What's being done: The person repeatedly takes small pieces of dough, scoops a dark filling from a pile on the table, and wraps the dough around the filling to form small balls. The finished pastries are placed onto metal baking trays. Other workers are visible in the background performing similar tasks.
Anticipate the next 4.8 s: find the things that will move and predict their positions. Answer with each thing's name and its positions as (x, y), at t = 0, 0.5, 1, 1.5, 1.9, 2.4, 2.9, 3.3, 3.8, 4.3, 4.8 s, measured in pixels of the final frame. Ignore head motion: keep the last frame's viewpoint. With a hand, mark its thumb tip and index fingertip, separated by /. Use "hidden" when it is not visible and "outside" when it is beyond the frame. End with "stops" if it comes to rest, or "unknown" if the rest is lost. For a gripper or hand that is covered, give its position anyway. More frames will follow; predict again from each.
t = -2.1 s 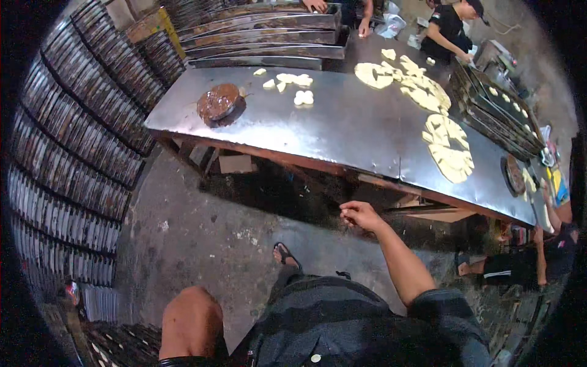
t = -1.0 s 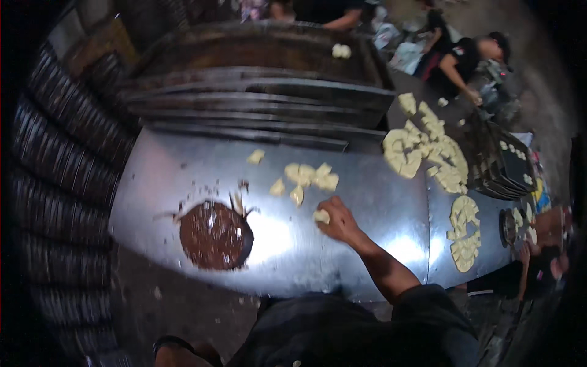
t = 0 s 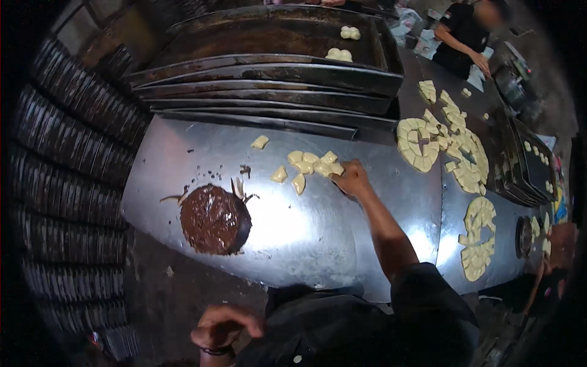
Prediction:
small pale dough piece: (338, 170) (371, 216) (276, 294) (222, 234) (269, 260) (293, 271) (288, 261) (319, 255) (286, 262) (327, 249) (342, 239)
left hand: (193, 336)/(246, 322) (301, 273)/(306, 265) (265, 266)/(254, 250) (222, 282)/(225, 275) (236, 267)/(252, 255) (279, 269)/(280, 262) (287, 267)/(291, 252) (303, 259)/(303, 248) (283, 260)/(282, 253) (313, 266)/(314, 252) (281, 282)/(284, 272)
right hand: (334, 172)/(341, 166) (371, 218)/(372, 209) (282, 293)/(266, 272) (249, 228)/(235, 223) (287, 243)/(271, 237) (313, 266)/(302, 257) (301, 252)/(298, 244) (327, 245)/(324, 241) (299, 249)/(298, 244) (333, 252)/(331, 245) (331, 253)/(328, 250)

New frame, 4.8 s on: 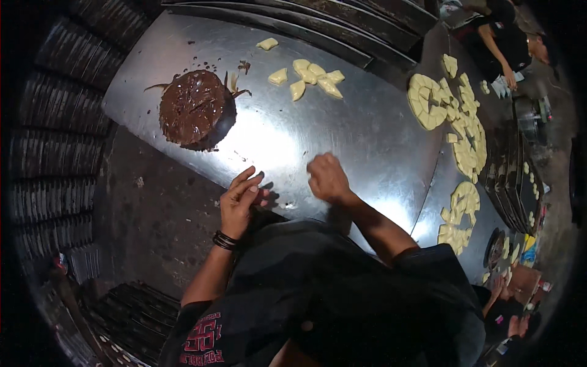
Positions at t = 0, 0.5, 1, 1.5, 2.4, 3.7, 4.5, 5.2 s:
small pale dough piece: (336, 155) (353, 152) (369, 149) (371, 150) stops
small pale dough piece: (330, 88) (330, 88) (330, 88) (328, 82) (259, 190) (284, 169) (319, 172) hidden
left hand: (255, 186)/(260, 177) (221, 175)/(231, 167) (263, 177)/(271, 169) (248, 185)/(255, 175) (260, 162)/(252, 142) (277, 170)/(280, 163) (287, 190)/(299, 181) (236, 208)/(241, 198)
right hand: (315, 176)/(314, 171) (342, 181)/(340, 175) (354, 156)/(359, 148) (326, 88)/(334, 91) (272, 184)/(268, 164) (303, 174)/(290, 158) (327, 179)/(323, 173) (336, 160)/(333, 155)

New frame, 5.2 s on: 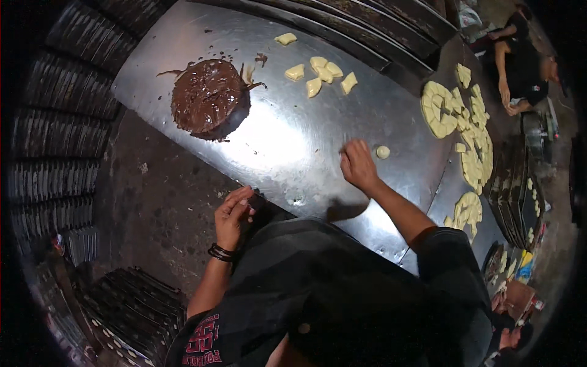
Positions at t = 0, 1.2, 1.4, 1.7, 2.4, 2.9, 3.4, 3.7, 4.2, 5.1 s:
small pale dough piece: (349, 83) (345, 81) (338, 97) (285, 146) (192, 125) (215, 133) (292, 180) (300, 176) (334, 181) (346, 186)
left hand: (244, 200)/(249, 190) (270, 190)/(275, 180) (266, 186)/(269, 174) (280, 127)/(274, 115) (194, 167)/(201, 159) (177, 162)/(186, 153) (281, 177)/(287, 172) (286, 174)/(297, 169) (288, 176)/(297, 179) (255, 187)/(263, 181)
right hand: (346, 159)/(343, 155) (341, 83)/(341, 77) (340, 99)/(342, 97) (286, 151)/(297, 133) (218, 126)/(203, 117) (238, 128)/(231, 119) (308, 183)/(296, 167) (310, 170)/(301, 160) (335, 201)/(333, 196) (341, 183)/(340, 175)

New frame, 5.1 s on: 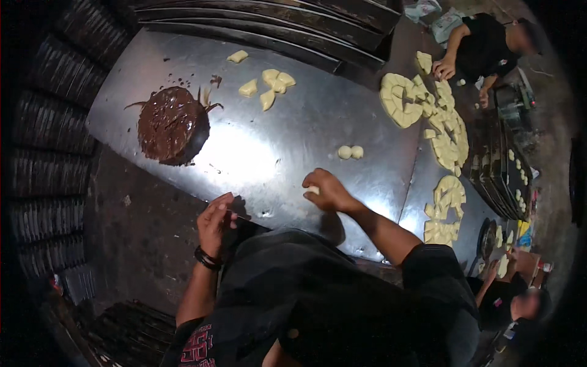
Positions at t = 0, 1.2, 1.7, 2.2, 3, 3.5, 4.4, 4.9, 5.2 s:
small pale dough piece: (313, 191) (365, 188) (366, 175) (357, 153) stops
small pale dough piece: (267, 99) (267, 99) (267, 99) (267, 99) (257, 131) (209, 205) (191, 159) (261, 186) (243, 176)
left hand: (222, 203)/(230, 197) (250, 193)/(259, 188) (257, 195)/(265, 190) (211, 180)/(221, 177) (229, 175)/(231, 169) (199, 171)/(189, 155) (160, 172)/(180, 162) (248, 179)/(255, 178) (232, 178)/(240, 171)
right hand: (308, 189)/(307, 181) (362, 190)/(364, 183) (359, 173)/(362, 170) (363, 136)/(361, 142) (257, 130)/(261, 123) (210, 204)/(203, 182) (207, 151)/(199, 140) (279, 187)/(268, 174) (267, 174)/(259, 158)

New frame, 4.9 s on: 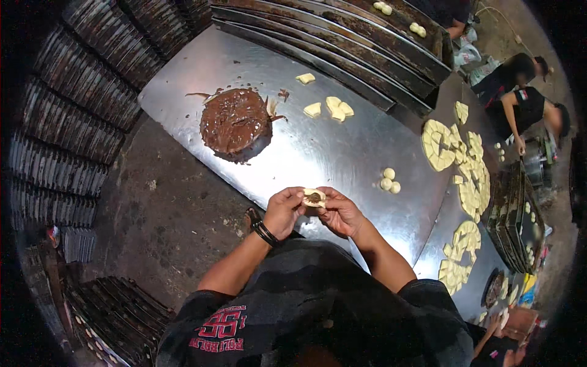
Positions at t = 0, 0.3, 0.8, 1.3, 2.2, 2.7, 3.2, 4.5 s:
small pale dough piece: (389, 173) (389, 173) (389, 173) (389, 173) (389, 173) (389, 173) hidden outside
small pale dough piece: (386, 183) (386, 183) (386, 183) (386, 183) (386, 183) (386, 183) (383, 184) outside
small pale dough piece: (395, 187) (395, 187) (395, 187) (395, 187) (395, 187) (395, 187) hidden outside
small pale dough piece: (314, 198) (299, 186) (316, 187) (332, 197) (356, 211) (398, 178) hidden outside
left hand: (301, 191)/(307, 191) (286, 186)/(295, 182) (305, 197)/(310, 196) (283, 207)/(290, 205) (269, 185)/(279, 188) (295, 195)/(302, 193) (305, 198)/(311, 193) (140, 119)/(147, 118)
right hand: (327, 204)/(318, 190) (318, 190)/(313, 175) (325, 198)/(323, 189) (318, 202)/(317, 197) (354, 205)/(356, 203) (394, 173)/(390, 175) (373, 186)/(379, 175) outside

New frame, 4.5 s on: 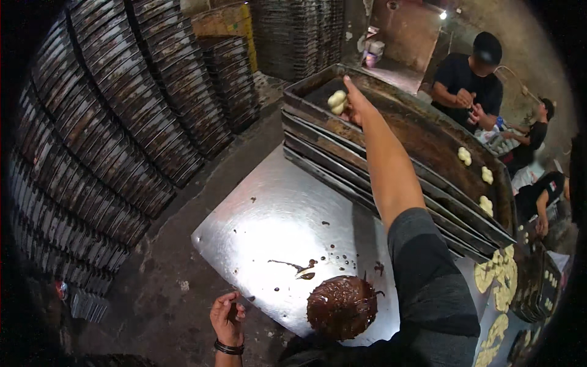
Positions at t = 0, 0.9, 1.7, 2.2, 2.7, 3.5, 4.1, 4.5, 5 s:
small pale dough piece: (334, 101) (338, 113) stops
small pale dough piece: (340, 96) (344, 113) stops
small pale dough piece: hidden (424, 267) outside (391, 364) (395, 351) (400, 348) (410, 336) (415, 330) (441, 315)
small pale dough piece: (403, 276) (403, 276) (403, 276) (403, 276) (403, 276) (403, 276) (403, 276) (403, 276) (409, 298)
left hand: (224, 298)/(231, 295) (366, 366)/(372, 358) (375, 349)/(369, 336) (306, 348)/(309, 341) (366, 342)/(376, 334) (388, 345)/(393, 344) (377, 352)/(380, 346) (379, 343)/(382, 337) (400, 274)/(397, 267)
right hand: (343, 77)/(337, 89) (418, 267)/(417, 250) outside/(373, 352) (347, 324)/(339, 318) (402, 340)/(386, 330) (395, 344)/(397, 338) (397, 339)/(396, 336) (409, 326)/(412, 323) (434, 315)/(447, 305)

